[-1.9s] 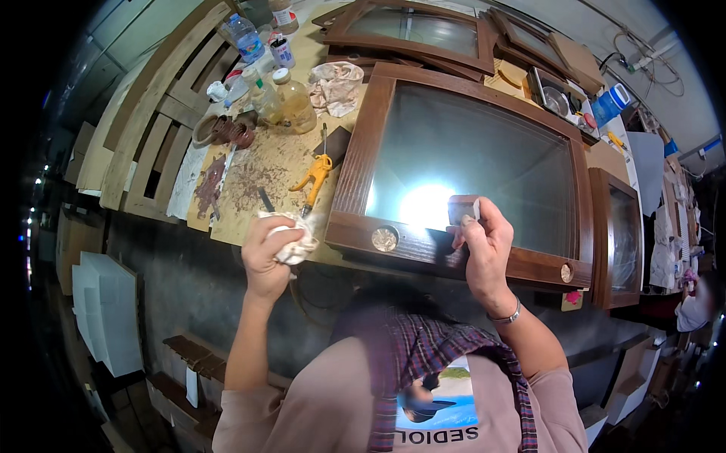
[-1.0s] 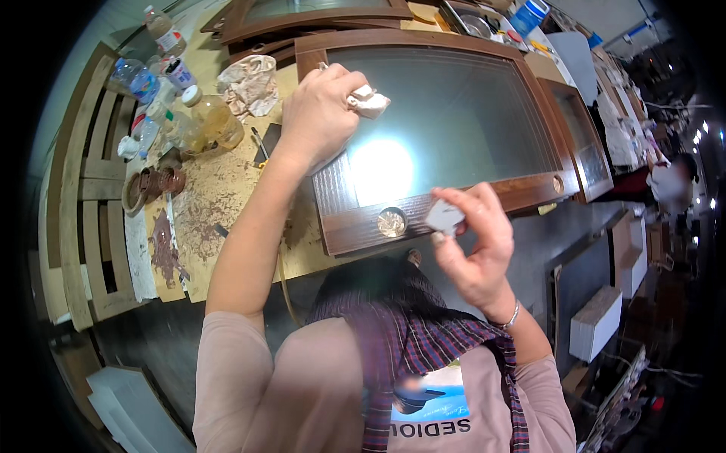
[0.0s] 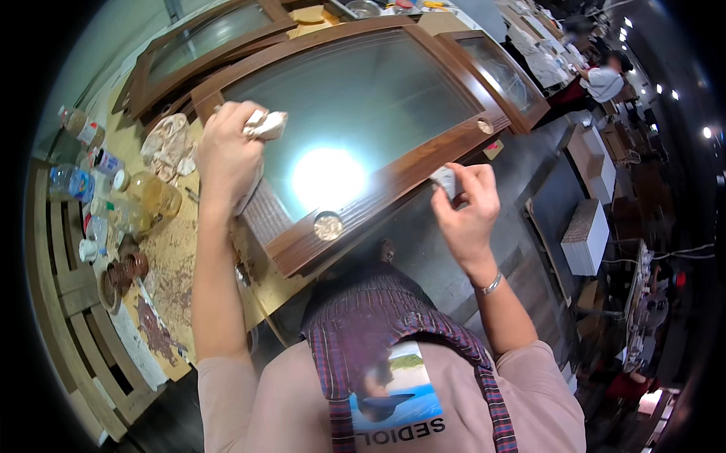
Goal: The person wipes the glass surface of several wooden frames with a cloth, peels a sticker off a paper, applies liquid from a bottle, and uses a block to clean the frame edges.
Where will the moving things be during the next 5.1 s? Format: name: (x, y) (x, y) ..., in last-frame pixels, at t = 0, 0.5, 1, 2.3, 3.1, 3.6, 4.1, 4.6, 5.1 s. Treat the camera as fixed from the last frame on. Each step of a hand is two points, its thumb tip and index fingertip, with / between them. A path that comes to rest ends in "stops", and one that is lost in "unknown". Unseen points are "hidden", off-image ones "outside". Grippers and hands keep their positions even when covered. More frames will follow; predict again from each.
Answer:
stained white cloth: (262, 127) (250, 133) (414, 151) (445, 135) (449, 132) (457, 76) (434, 80) (390, 33) (410, 56)
small brown sanding block: (445, 181) (486, 148) (519, 92) (405, 14) (432, 54) (511, 63) (409, 60) (388, 114) (184, 309)
large wood-framed glass door: (352, 130) (361, 127) (408, 100) (379, 94) (370, 104) (363, 106) (363, 106) (363, 106) (333, 114)
left hand: (252, 133)/(261, 117) (240, 143)/(248, 122) (418, 176)/(440, 141) (444, 141)/(441, 116) (446, 141)/(442, 114) (474, 101)/(475, 61) (403, 83)/(376, 62) (388, 133)/(370, 119) (196, 310)/(186, 311)
right hand: (436, 194)/(444, 169) (479, 152)/(486, 140) (513, 95)/(513, 87) (397, 20)/(390, 17) (431, 66)/(424, 61) (509, 81)/(495, 58) (447, 136)/(433, 94) (393, 50)/(376, 42) (414, 68)/(406, 63)

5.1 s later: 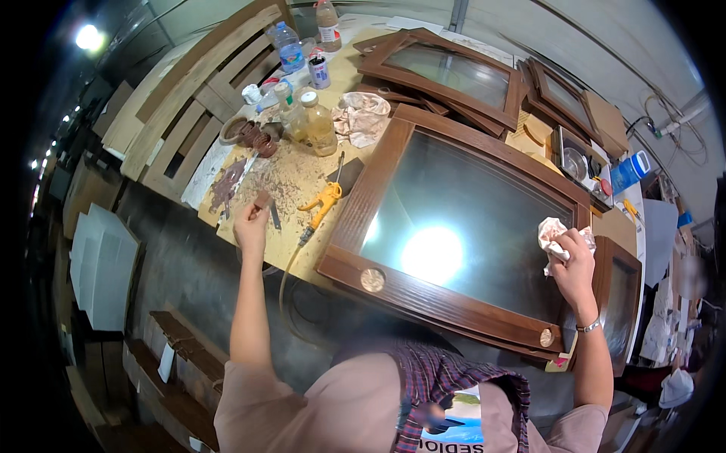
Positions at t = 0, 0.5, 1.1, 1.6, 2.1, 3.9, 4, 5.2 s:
stained white cloth: (561, 241) (558, 257) (557, 257) (595, 255) (581, 245) (564, 216) (563, 224) (455, 167)
small brown sanding block: (262, 200) (288, 181) stops
large wood-framed glass door: (471, 224) (473, 232) (473, 236) (484, 238) (486, 240) (500, 249) (501, 252) (492, 239)
yellow air blow gun: (326, 200) (326, 200) (336, 192) (328, 189) (440, 331) hidden hidden hidden
left hand: (266, 211)/(261, 203) (289, 188)/(284, 181) (332, 208)/(332, 196) (323, 200)/(323, 181) (414, 343)/(455, 316) (561, 241)/(568, 232) (558, 250)/(564, 240) (470, 180)/(479, 171)
right hand: (555, 252)/(554, 243) (545, 269)/(548, 254) (541, 269)/(546, 251) (594, 262)/(598, 252) (574, 259)/(581, 246) (561, 274)/(570, 279) (561, 275)/(570, 280) (560, 279)/(568, 286)

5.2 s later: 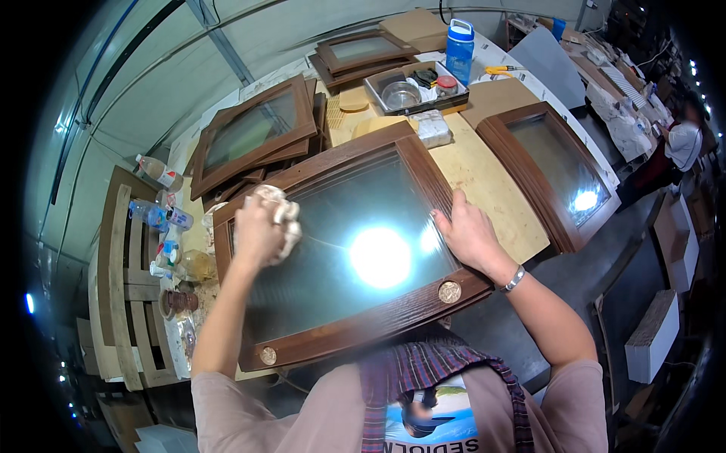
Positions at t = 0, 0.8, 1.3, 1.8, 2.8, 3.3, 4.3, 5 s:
stained white cloth: (276, 222) (346, 263) stops
large wood-framed glass door: (346, 243) (352, 234) (364, 226) (345, 251) (341, 256) stops
thin dark scraper blade: (230, 342) (230, 342) (226, 341) (197, 266) (286, 192) (286, 189) (281, 193) (293, 194)
left hand: (290, 221)/(292, 206) (232, 343)/(228, 339) (235, 345)/(231, 344) (204, 277)/(204, 271) (282, 199)/(283, 193) (283, 196)/(281, 190) (276, 201)/(280, 194) (291, 198)/(289, 194)
right hand: (437, 213)/(457, 207) (464, 199)/(474, 188) (474, 198)/(483, 188) (452, 212)/(468, 200) (344, 160)/(355, 155) stops

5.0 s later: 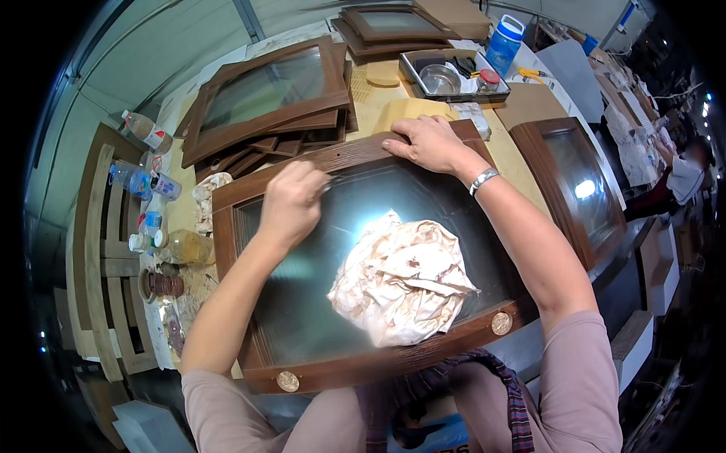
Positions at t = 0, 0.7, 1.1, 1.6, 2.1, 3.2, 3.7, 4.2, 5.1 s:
stained white cloth: (402, 279) (402, 279) (402, 279) (402, 279) (402, 279) (402, 279) (402, 279) (402, 279) (323, 108)
thin dark scraper blade: (330, 181) (319, 180) (319, 179) (320, 180) (322, 177) (324, 180) (173, 292) hidden hidden
left hand: (320, 184)/(320, 179) (306, 183)/(311, 178) (307, 183)/(310, 181) (308, 183)/(311, 178) (303, 185)/(310, 181) (315, 182)/(319, 175) (181, 296)/(179, 288) (219, 302)/(208, 275) (339, 130)/(362, 116)
right hand: (386, 144)/(397, 140) (386, 146)/(400, 142) (387, 145)/(399, 141) (384, 146)/(399, 141) (385, 147)/(398, 141) (384, 144)/(400, 142) (397, 140)/(411, 136) (462, 138)/(469, 110) (483, 232)/(496, 202)

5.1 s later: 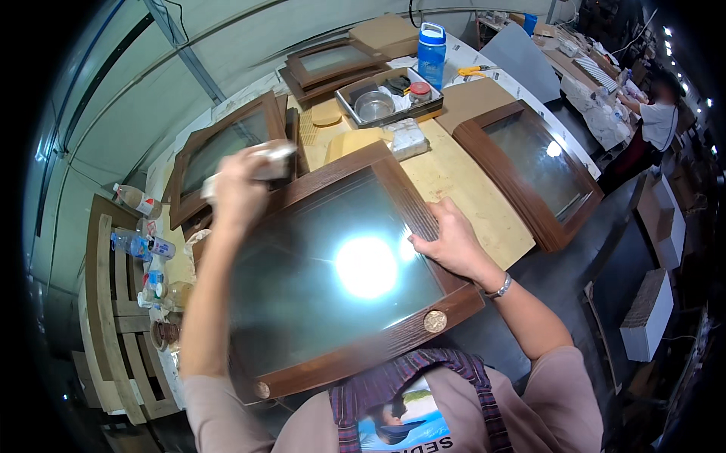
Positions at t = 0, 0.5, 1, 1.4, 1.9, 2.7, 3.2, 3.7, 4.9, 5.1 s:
stained white cloth: (255, 165) (360, 192) (280, 263) (277, 302) (230, 304) (192, 397) (236, 369) (243, 361) (227, 365) (226, 370)
white-capped bottle of amber liquid: (175, 294) (175, 294) (175, 294) (175, 294) (175, 294) (175, 294) (192, 283) (181, 296) (184, 292) (187, 291)
left hand: (270, 180)/(284, 165) (361, 224)/(381, 213) (220, 253)/(242, 240) (228, 307)/(227, 292) (234, 394)/(221, 396) (162, 402)/(152, 384) (218, 369)/(206, 354) (215, 346)/(201, 332) (198, 362)/(195, 345) (201, 372)/(198, 354)
right hand: (415, 237)/(427, 207) (418, 237)/(427, 205) (333, 222)/(328, 226) (218, 269)/(213, 267) (230, 214)/(218, 212) (165, 279)/(164, 283) (184, 292)/(184, 277) (201, 327)/(196, 324) (186, 293)/(185, 278) (187, 291)/(187, 275)

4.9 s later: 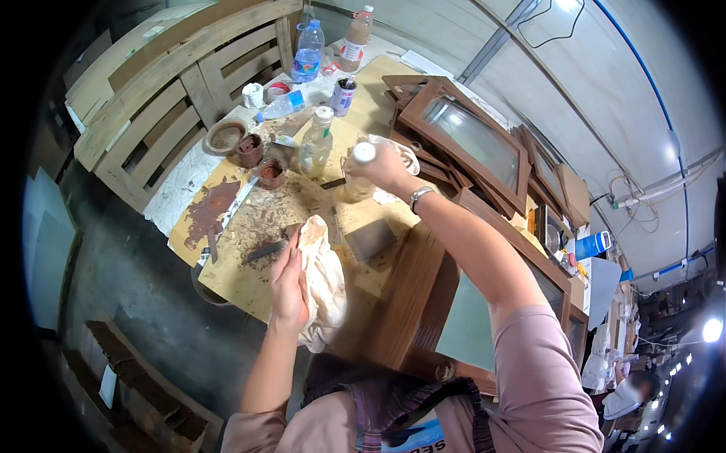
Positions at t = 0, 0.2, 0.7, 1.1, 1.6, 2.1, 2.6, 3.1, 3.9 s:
stained white cloth: (320, 283) (318, 288) (349, 303) (560, 281) (546, 278) (555, 266) (551, 303) (556, 283) (543, 310)
large wood-framed glass door: (476, 300) (476, 300) (476, 300) (462, 308) (468, 299) (461, 307) (467, 301) stops
left hand: (298, 248)/(306, 225) (292, 261)/(300, 237) (323, 268)/(338, 234) (584, 278)/(582, 265) (547, 304)/(553, 305) (556, 298)/(562, 301) (530, 342)/(539, 343) (536, 322)/(545, 326) (507, 349)/(520, 359)
right hand: (348, 172)/(358, 161) (344, 170)/(353, 157) (541, 241)/(548, 221) (533, 380)/(545, 365) stops

